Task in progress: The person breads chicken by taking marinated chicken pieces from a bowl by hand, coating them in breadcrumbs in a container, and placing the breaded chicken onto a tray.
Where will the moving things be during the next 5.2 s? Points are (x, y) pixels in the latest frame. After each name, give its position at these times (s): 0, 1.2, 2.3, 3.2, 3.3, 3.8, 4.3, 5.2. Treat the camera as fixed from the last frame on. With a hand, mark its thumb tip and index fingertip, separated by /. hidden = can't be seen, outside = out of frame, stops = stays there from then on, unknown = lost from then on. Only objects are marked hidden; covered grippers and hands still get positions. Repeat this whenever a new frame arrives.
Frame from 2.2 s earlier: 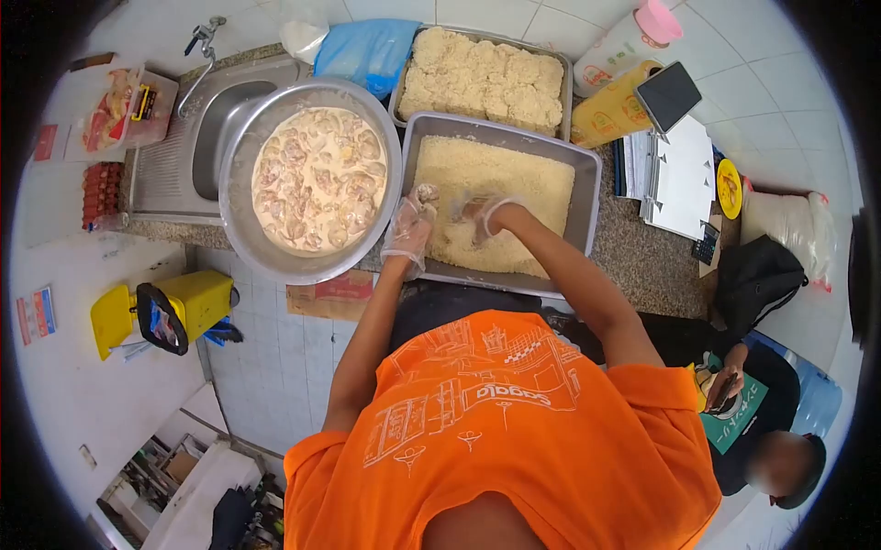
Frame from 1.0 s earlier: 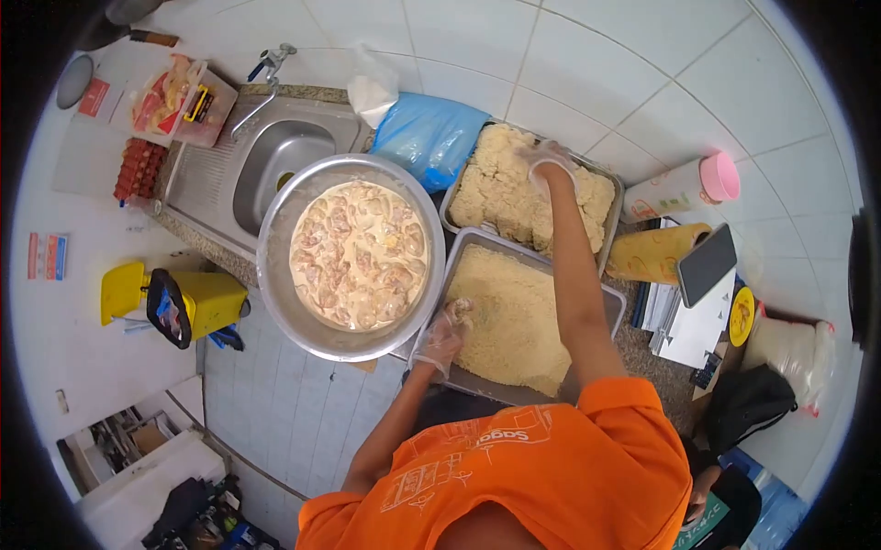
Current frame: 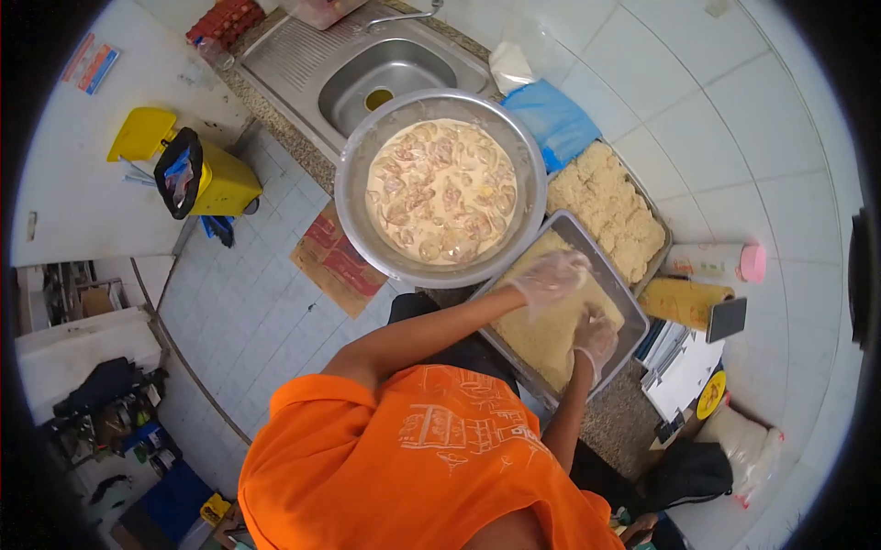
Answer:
chicken piece: hidden (393, 169) (393, 165) (548, 287) (554, 306) (552, 296) (548, 290) (567, 292)
chicken piece: hidden hidden (465, 175) (564, 298) (571, 318) (569, 312) (571, 315) (588, 312)
left hand: (574, 274)/(581, 265) (395, 171)/(388, 158) (401, 169)/(392, 167) (541, 284)/(553, 270) (560, 292)/(566, 276) (537, 331)/(522, 319) (547, 319)/(561, 294) (534, 322)/(549, 318)
right hand: (575, 301)/(577, 297) (457, 194)/(463, 181) (459, 173)/(463, 170) (578, 301)/(580, 286) (587, 304)/(591, 292) (553, 349)/(552, 351) (559, 316)/(580, 304) (569, 352)/(572, 336)

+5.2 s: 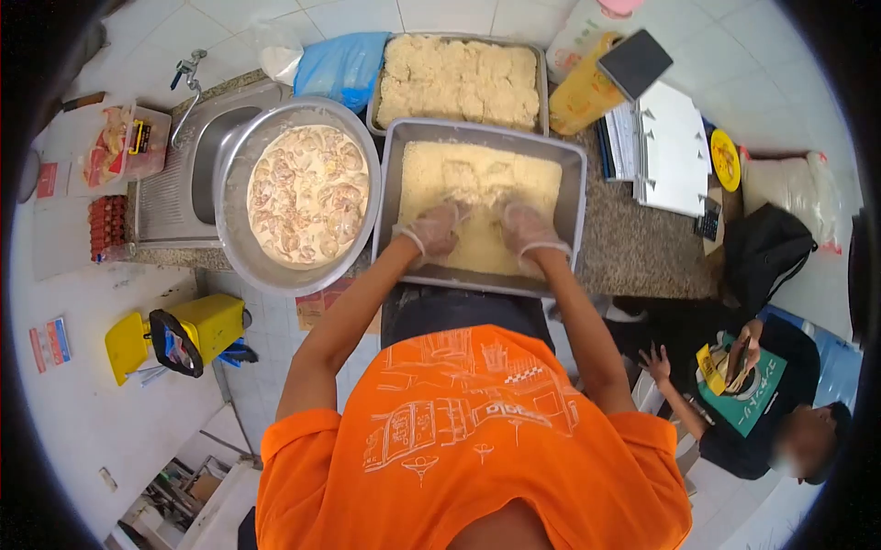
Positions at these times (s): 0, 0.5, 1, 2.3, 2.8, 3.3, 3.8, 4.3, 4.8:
chicken piece: (460, 179) hidden hidden (457, 89) (425, 40) hidden hidden hidden hidden
chicken piece: (498, 179) hidden hidden (492, 77) (481, 28) hidden hidden hidden hidden
chicken piece: hidden hidden hidden hidden hidden hidden hidden (228, 175) (247, 217)
chicken piece: hidden hidden hidden hidden hidden hidden hidden (268, 138) (308, 160)
left hand: (452, 230)/(466, 214) (473, 208)/(467, 191) (470, 216)/(466, 186) (446, 100)/(454, 78) (436, 49)/(439, 39) (308, 160)/(304, 145) (267, 177)/(265, 177) (234, 180)/(230, 175) (248, 224)/(243, 219)
right hand: (510, 229)/(504, 212) (507, 201)/(515, 194) (482, 204)/(493, 179) (509, 99)/(505, 70) (479, 39)/(486, 39) (322, 134)/(325, 126) (275, 159)/(275, 145) (263, 151)/(275, 131) (298, 165)/(301, 153)

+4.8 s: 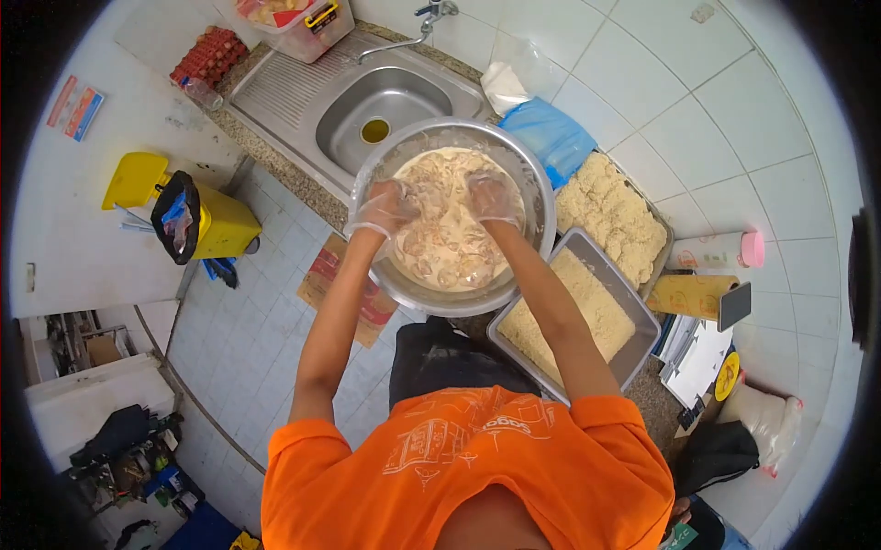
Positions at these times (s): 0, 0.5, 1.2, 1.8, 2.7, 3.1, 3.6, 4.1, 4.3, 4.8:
chicken piece: (413, 201) (426, 200) (575, 313) (569, 298) (565, 293) (565, 293) (560, 298) (554, 302) (551, 307) (595, 326)
chicken piece: (478, 191) (506, 176) (581, 330) (593, 325) (591, 318) (591, 318) (592, 324) (593, 330) (587, 333) (619, 341)
left hand: (410, 208)/(403, 197) (429, 214)/(431, 198) (556, 344)/(544, 325) (572, 324)/(579, 297) (532, 327)/(538, 323) (568, 327)/(560, 316) (565, 326)/(573, 300) (548, 318)/(552, 303) (542, 320)/(548, 304) (589, 330)/(604, 319)
right hand: (473, 191)/(480, 182) (513, 176)/(518, 171) (577, 359)/(584, 358) (582, 327)/(604, 313) (594, 358)/(599, 351) (597, 337)/(593, 337) (572, 324)/(592, 309) (593, 337)/(597, 333) (590, 343)/(597, 332) (625, 357)/(635, 339)

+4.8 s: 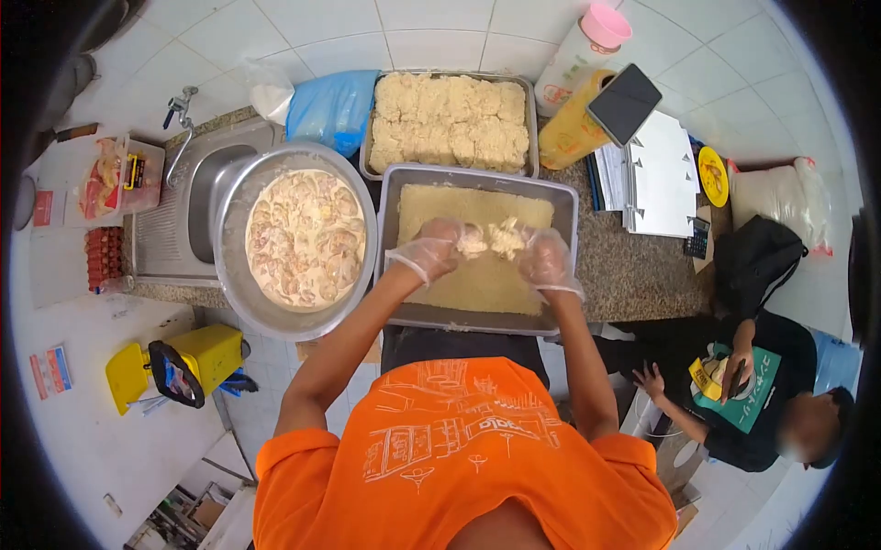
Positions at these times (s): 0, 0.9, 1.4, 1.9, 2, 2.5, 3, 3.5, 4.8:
chicken piece: (471, 241) (468, 89) hidden hidden hidden hidden hidden hidden hidden
chicken piece: (507, 238) (508, 86) hidden hidden hidden hidden hidden hidden hidden
chicken piece: hidden hidden hidden hidden (270, 274) (271, 258) (461, 222) stops
chicken piece: hidden hidden hidden hidden (277, 199) (317, 202) (495, 225) stops
left hand: (460, 252)/(470, 229) (474, 97)/(473, 88) (297, 224)/(292, 217) (282, 272)/(285, 271) (279, 274)/(280, 271) (277, 267)/(273, 251) (438, 231)/(438, 218) (467, 236)/(462, 209) (439, 285)/(445, 272)
right hand: (524, 251)/(520, 224) (503, 98)/(507, 84) (318, 187)/(311, 184) (273, 208)/(273, 198) (267, 208)/(270, 195) (327, 219)/(326, 179) (517, 231)/(530, 217) (491, 236)/(502, 223) (515, 273)/(523, 267)

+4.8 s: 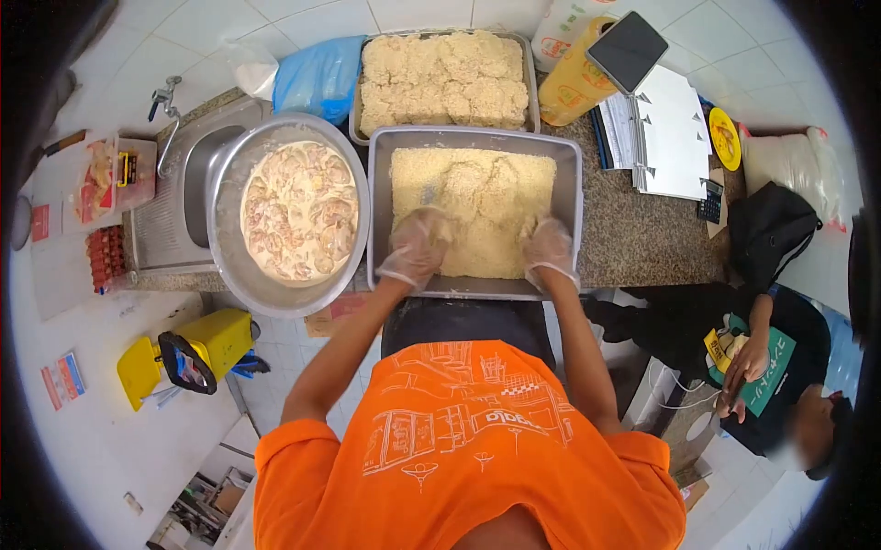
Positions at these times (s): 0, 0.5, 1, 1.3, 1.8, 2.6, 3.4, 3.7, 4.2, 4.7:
chicken piece: (461, 188) (458, 182) (454, 176) (444, 196) (454, 218) (496, 65) (500, 92) hidden hidden hidden
chicken piece: (498, 190) (501, 185) (503, 180) (504, 197) (516, 215) (515, 63) (515, 73) hidden hidden hidden
left hand: (438, 252)/(444, 238) (477, 208)/(474, 185) (472, 206)/(472, 172) (438, 205)/(435, 189) (447, 231)/(453, 200) (503, 82)/(498, 65) (505, 92)/(501, 88) (449, 95)/(451, 84) (280, 217)/(278, 213) (246, 225)/(243, 221)
right hand: (520, 237)/(529, 230) (487, 196)/(501, 176) (485, 201)/(496, 174) (514, 209)/(521, 189) (534, 229)/(534, 197) (517, 48)/(522, 41) (507, 50)/(511, 48) (450, 45)/(454, 40) (282, 162)/(281, 157) (269, 154)/(279, 141)

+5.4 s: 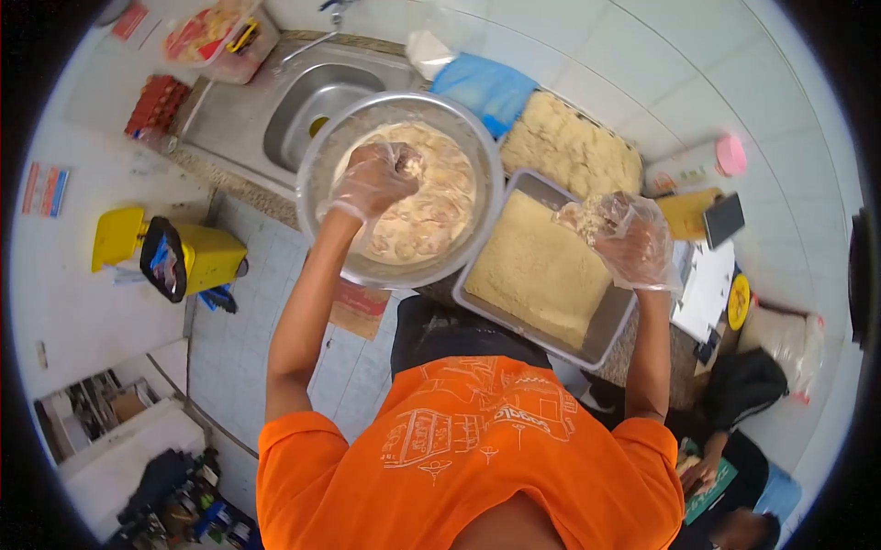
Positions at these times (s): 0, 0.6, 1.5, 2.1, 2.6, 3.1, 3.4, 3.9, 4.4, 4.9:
chicken piece: (409, 165) (552, 251) (550, 242) (558, 247) (558, 247) (546, 250) (540, 253) (529, 256) (552, 228) (533, 140)
chicken piece: (584, 220) (565, 271) (575, 262) (587, 268) (587, 268) (568, 264) (556, 262) (536, 258) (561, 231) (538, 140)
left hand: (421, 183)/(411, 167) (533, 276)/(526, 271) (543, 269)/(545, 245) (538, 277)/(539, 267) (531, 307)/(527, 294) (520, 262)/(509, 249) (515, 253)/(502, 242) (510, 262)/(499, 246) (509, 262)/(503, 249) (505, 260)/(509, 248)
right hand: (597, 229)/(608, 199) (581, 301)/(590, 295) (564, 285)/(572, 265) (570, 294)/(574, 281) (559, 288)/(560, 286) (526, 245)/(533, 228) (521, 250)/(531, 226) (540, 269)/(545, 254) (565, 242)/(567, 235) (527, 128)/(536, 126)

